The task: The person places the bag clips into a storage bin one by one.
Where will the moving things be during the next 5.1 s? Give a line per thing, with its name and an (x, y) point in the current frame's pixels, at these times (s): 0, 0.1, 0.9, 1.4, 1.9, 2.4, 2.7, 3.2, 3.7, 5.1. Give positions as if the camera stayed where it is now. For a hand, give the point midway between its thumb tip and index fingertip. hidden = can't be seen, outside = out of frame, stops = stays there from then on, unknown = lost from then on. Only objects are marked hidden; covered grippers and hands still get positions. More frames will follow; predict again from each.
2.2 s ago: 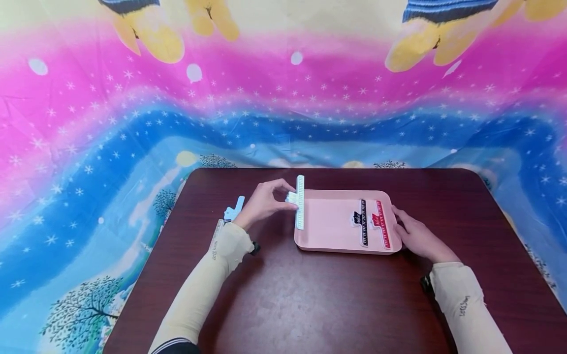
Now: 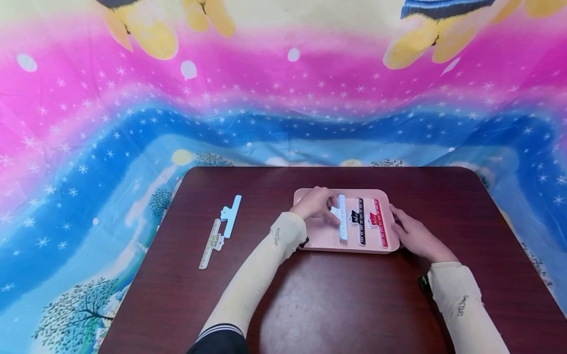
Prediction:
light blue bag clip: (231, 215) (231, 215) (231, 215) (231, 215) (231, 215) (231, 215) (231, 215) (231, 215) (238, 209) (261, 199)
left hand: (341, 216) (341, 216) (338, 218) (340, 220) (341, 215) (295, 196) (247, 202) (230, 211) (238, 209) (260, 200)

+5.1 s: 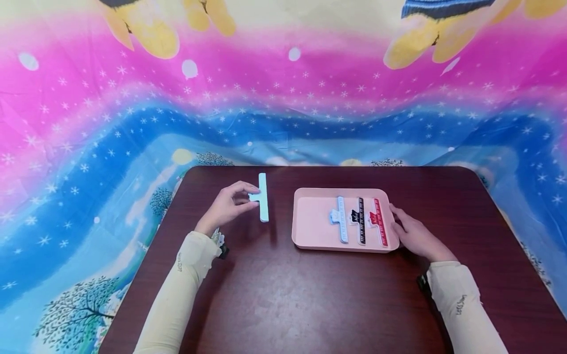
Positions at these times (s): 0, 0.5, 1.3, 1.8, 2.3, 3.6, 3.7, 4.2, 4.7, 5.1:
light blue bag clip: (262, 198) (262, 196) (258, 193) (260, 191) (269, 194) (320, 210) (322, 210) (324, 214) (324, 215) (320, 220)
left hand: (261, 199) (262, 197) (256, 187) (260, 193) (268, 194) (318, 211) (321, 212) stops

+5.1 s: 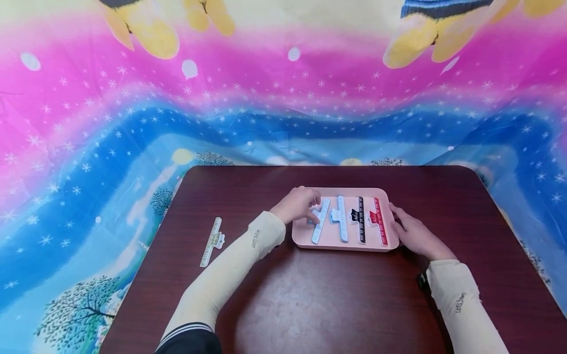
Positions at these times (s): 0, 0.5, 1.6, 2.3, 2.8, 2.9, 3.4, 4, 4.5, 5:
cream bag clip: (212, 242) (212, 242) (214, 239) (229, 233) (243, 219) (244, 216) (243, 213) (243, 210) (253, 206) (273, 208)
left hand: (322, 214) (299, 202) (232, 240) (237, 224) (240, 218) (239, 216) (241, 213) (246, 211) (252, 205) (273, 207)

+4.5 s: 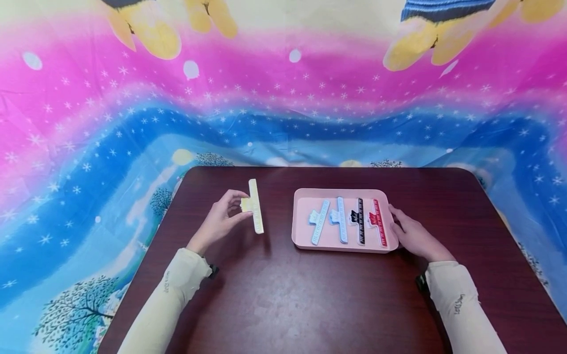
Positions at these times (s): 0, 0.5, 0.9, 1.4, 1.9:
cream bag clip: (254, 206) (274, 207) (289, 210) (300, 212) (301, 220)
left hand: (252, 206) (273, 207) (288, 209) (300, 212) (301, 213)

